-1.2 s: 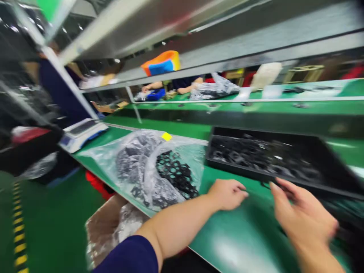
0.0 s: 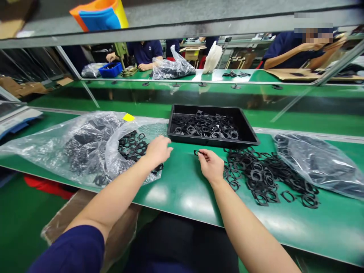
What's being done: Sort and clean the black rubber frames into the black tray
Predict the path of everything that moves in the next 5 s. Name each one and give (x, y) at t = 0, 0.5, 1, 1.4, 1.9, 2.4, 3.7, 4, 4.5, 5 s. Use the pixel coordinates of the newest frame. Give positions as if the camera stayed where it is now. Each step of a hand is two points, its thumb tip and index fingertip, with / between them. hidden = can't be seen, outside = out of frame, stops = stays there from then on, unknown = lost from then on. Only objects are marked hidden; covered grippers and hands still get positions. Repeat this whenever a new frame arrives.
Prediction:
black rubber frame: hidden (151, 137) (196, 154) (188, 150) (195, 156) stops
left hand: (172, 149)/(170, 145) (156, 142)/(155, 137) (197, 160)/(199, 148) (191, 156)/(191, 142) (195, 160)/(196, 145) (195, 159)/(194, 145) (192, 151)/(191, 153) (192, 152)/(190, 153) (193, 151)/(196, 154) (195, 153)/(197, 154)

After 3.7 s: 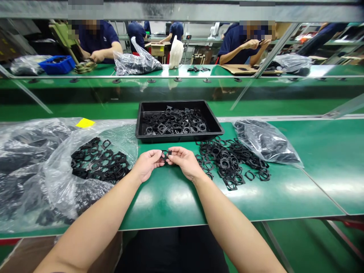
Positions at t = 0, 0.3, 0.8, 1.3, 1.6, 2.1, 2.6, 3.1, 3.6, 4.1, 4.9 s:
left hand: (163, 152)/(163, 154) (163, 153)/(162, 154) (164, 153)/(167, 154) (165, 155)/(168, 154) (166, 156)/(169, 156) (165, 156)/(167, 150) (164, 156)/(166, 151) (165, 156)/(167, 151) (163, 153)/(163, 152) (166, 157)/(167, 151) (166, 160)/(168, 157)
right hand: (168, 156)/(169, 150) (169, 157)/(169, 150) (169, 152)/(172, 155) (168, 157)/(168, 158) (170, 157)/(169, 158) (173, 152)/(174, 149) (171, 155)/(171, 157) (170, 154)/(172, 154) (167, 155)/(170, 151) (171, 155)/(167, 151) (172, 155)/(170, 157)

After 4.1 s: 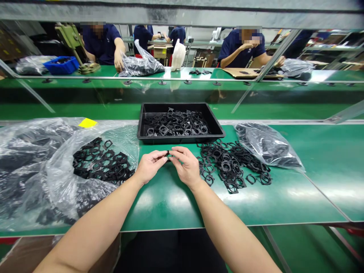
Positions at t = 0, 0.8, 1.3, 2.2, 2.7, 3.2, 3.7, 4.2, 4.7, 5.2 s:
left hand: (167, 159)/(168, 152) (167, 161)/(170, 159) (169, 163)/(170, 161) (168, 159)/(167, 157) (170, 162)/(169, 158) (169, 161)/(171, 157) (170, 162)/(172, 159) (170, 162)/(173, 158) (171, 163)/(173, 161) (168, 160)/(171, 154)
right hand: (172, 157)/(168, 152) (174, 157)/(172, 158) (174, 158)/(174, 160) (172, 157)/(173, 156) (174, 158)/(170, 157) (172, 158)/(169, 158) (173, 158)/(171, 158) stops

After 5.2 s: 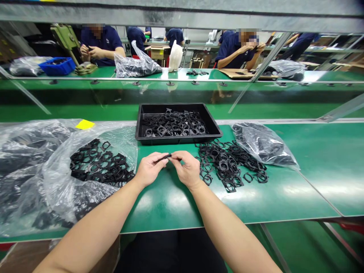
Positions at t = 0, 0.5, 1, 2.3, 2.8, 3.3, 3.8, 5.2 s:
left hand: (166, 161)/(169, 154) (167, 162)/(170, 156) (168, 160)/(166, 157) (163, 161)/(166, 155) (165, 160)/(162, 150) (162, 155)/(161, 149) (169, 169)/(171, 165) (136, 158)/(133, 153)
right hand: (172, 158)/(171, 158) (171, 157)/(172, 155) (171, 158)/(171, 157) (169, 157)/(171, 157) (169, 160)/(170, 159) (178, 133)/(181, 134) (192, 163)/(188, 161) (165, 159)/(167, 153)

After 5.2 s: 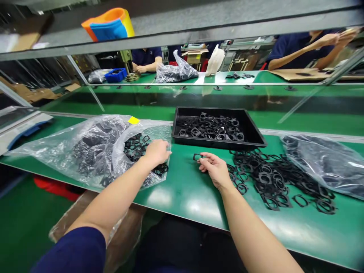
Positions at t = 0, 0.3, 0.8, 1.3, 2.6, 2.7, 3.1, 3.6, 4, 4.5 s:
black rubber frame: hidden hidden (193, 154) (198, 156) stops
left hand: (172, 152)/(169, 148) (160, 150)/(157, 146) (194, 147)/(195, 147) (201, 161)/(203, 152) (202, 162)/(203, 151) (202, 162)/(203, 151) (201, 160)/(200, 148) (199, 153)/(197, 155) stops

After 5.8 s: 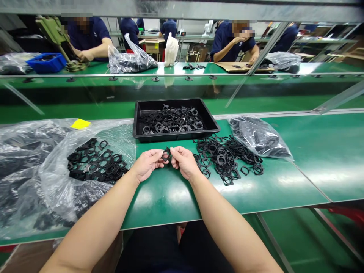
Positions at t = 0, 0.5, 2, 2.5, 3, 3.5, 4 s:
left hand: (164, 152)/(167, 152) (164, 155)/(167, 151) (165, 157)/(167, 150) (165, 154)/(163, 153) (167, 157)/(166, 148) stops

